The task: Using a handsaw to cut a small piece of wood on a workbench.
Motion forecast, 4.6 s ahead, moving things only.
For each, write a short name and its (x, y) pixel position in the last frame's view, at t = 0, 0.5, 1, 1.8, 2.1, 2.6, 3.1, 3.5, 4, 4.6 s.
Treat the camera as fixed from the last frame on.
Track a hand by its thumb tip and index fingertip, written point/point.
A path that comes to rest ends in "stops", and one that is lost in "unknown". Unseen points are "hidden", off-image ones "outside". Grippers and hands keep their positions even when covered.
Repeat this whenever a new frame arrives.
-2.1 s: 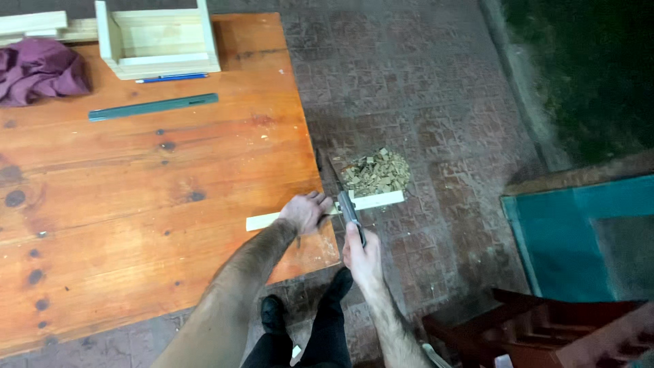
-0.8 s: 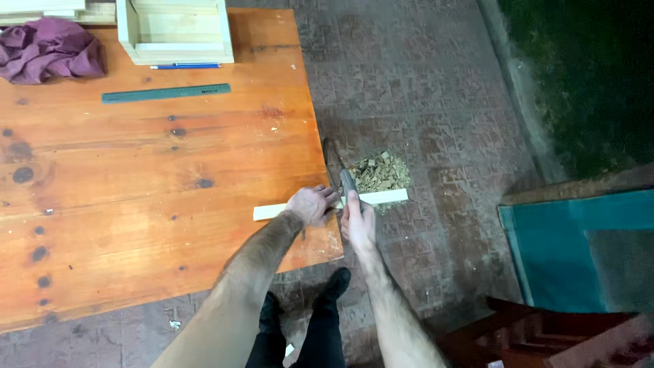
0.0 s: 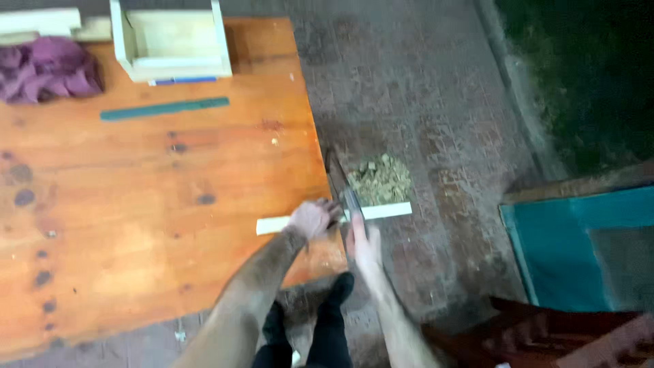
hacksaw with grey handle: (348, 191) (416, 212) (450, 218) (445, 226) (442, 225) (424, 217) (378, 210) (366, 206) (364, 209) (357, 212)
thin pale wood strip: (336, 218) (336, 217) (349, 212) (343, 221) (343, 220) (347, 219) (341, 224) (343, 221) stops
left hand: (340, 224)/(338, 213) (342, 225)/(329, 211) (352, 221)/(336, 222) (335, 229)/(332, 226) (335, 227)/(334, 223) (342, 229)/(342, 220) (340, 234)/(338, 219) (342, 233)/(336, 219) (345, 231)/(338, 216) (343, 229)/(338, 213)
right hand: (356, 214)/(352, 243) (432, 269)/(415, 289) (462, 270)/(436, 286) (458, 273)/(433, 291) (455, 273)/(430, 290) (444, 264)/(413, 279) (393, 248)/(375, 267) (380, 247)/(362, 264) (377, 245)/(363, 262) (374, 249)/(362, 270)

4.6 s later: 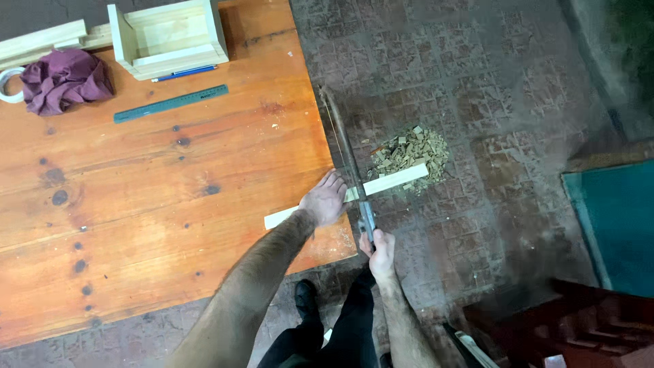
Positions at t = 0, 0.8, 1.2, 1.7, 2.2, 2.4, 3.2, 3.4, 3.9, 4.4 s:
hacksaw with grey handle: (359, 188) (362, 207) (351, 180) (359, 193) (369, 208) (360, 186) (358, 166) (370, 207) (360, 197) (367, 193)
right hand: (378, 227)/(367, 250) (382, 259)/(375, 278) (363, 214)/(358, 238) (367, 228)/(369, 263) (376, 253)/(369, 257) (371, 226)/(367, 253) (367, 197)/(361, 227) (385, 256)/(382, 284) (367, 232)/(364, 261) (384, 227)/(379, 265)

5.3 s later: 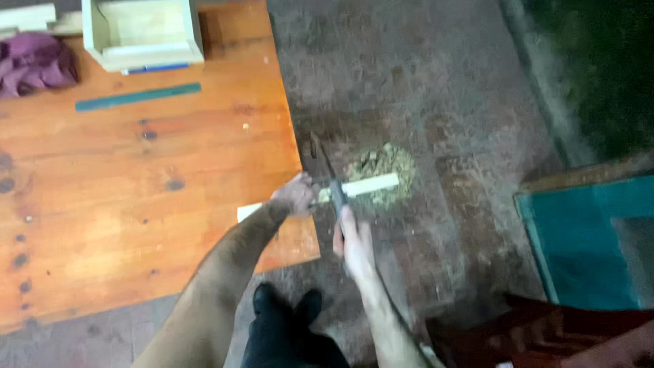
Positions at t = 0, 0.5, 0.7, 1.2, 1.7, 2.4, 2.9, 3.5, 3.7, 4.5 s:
hacksaw with grey handle: (335, 184) (335, 199) (334, 197) (338, 205) (332, 186) (336, 193) (328, 167) (328, 163) (333, 190) (337, 191)
left hand: (322, 207)/(310, 200) (323, 206)/(314, 191) (322, 204)/(315, 191) (316, 204)/(316, 189) (318, 207)/(316, 193) (319, 205)/(316, 192) (318, 204)/(314, 191) (318, 202)/(314, 189) stops
right hand: (347, 206)/(338, 242) (350, 236)/(341, 266) (352, 234)/(342, 267) (355, 247)/(350, 256) (337, 211)/(339, 227) (344, 220)/(339, 240) (338, 189)/(333, 215) (337, 180)/(332, 201) (345, 221)/(340, 249) (349, 222)/(345, 241)

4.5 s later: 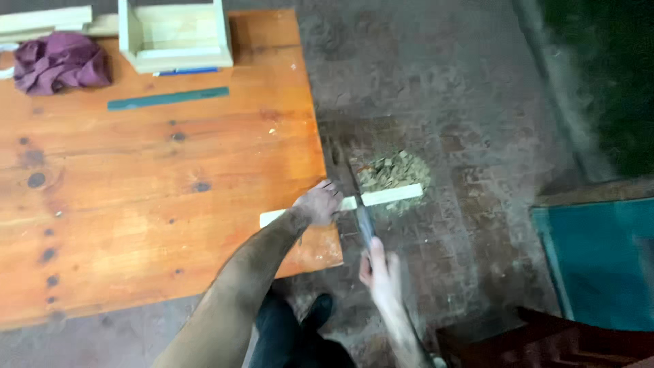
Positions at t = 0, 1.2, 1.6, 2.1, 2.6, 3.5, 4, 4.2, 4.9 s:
hacksaw with grey handle: (361, 208) (370, 217) (357, 182) (364, 198) (362, 216) (372, 216) (368, 192) (364, 206) (367, 205)
right hand: (372, 240)/(367, 259) (367, 265)/(372, 279) (350, 216)/(353, 230) (359, 236)/(366, 259) (357, 262)/(356, 280) (372, 260)/(372, 293) (366, 233)/(368, 248) (365, 254)/(368, 270) (382, 244)/(375, 274)

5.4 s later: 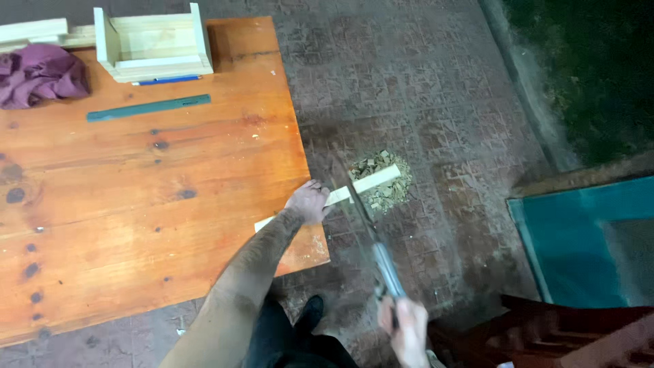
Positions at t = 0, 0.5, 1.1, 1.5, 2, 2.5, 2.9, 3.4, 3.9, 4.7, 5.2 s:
hacksaw with grey handle: (377, 243) (428, 236) (421, 231) (418, 231) (416, 233) (407, 233) (407, 233) (406, 233) (406, 235) (372, 220) (361, 214)
thin pale wood strip: (331, 197) (330, 195) (324, 199) (320, 202) (317, 204) (327, 203) (327, 203) (320, 194) (321, 200) (322, 208) (318, 205)
left hand: (333, 209)/(324, 192) (328, 200)/(327, 192) (318, 204)/(325, 192) (314, 207)/(322, 196) (311, 207)/(316, 196) (322, 205)/(324, 205) (322, 203)/(325, 208) (316, 201)/(316, 189) (321, 208)/(318, 195) (322, 216)/(317, 203) (321, 214)/(315, 199)
right hand: (403, 303)/(388, 327) (445, 305)/(423, 319) (441, 299)/(421, 313) (438, 296)/(419, 310) (436, 295)/(419, 311) (429, 297)/(411, 314) (428, 297)/(411, 313) (426, 295)/(409, 312) (424, 293)/(407, 312) (375, 272)/(364, 282) (375, 259)/(365, 277)

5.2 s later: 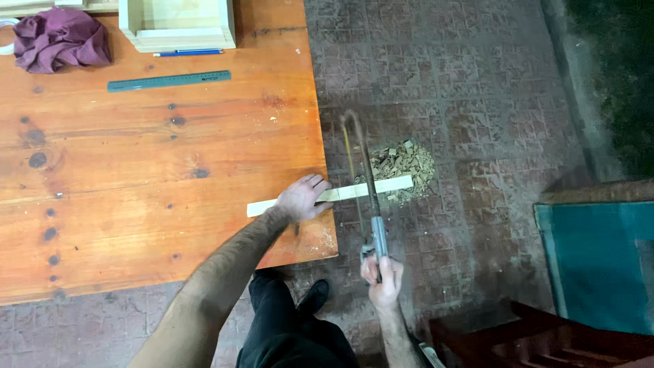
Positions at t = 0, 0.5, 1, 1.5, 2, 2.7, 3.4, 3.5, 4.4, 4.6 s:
hacksaw with grey handle: (375, 212) (355, 195) (354, 197) (352, 201) (357, 226) (353, 237) (352, 205) (351, 207) (350, 192) (342, 175)
right hand: (384, 260)/(372, 277) (370, 236)/(349, 256) (368, 238)/(349, 257) (368, 243)/(352, 263) (370, 275)/(356, 292) (362, 286)/(348, 304) (354, 247)/(348, 264) (349, 252)/(348, 267) (346, 228)/(345, 245) (338, 196)/(337, 210)

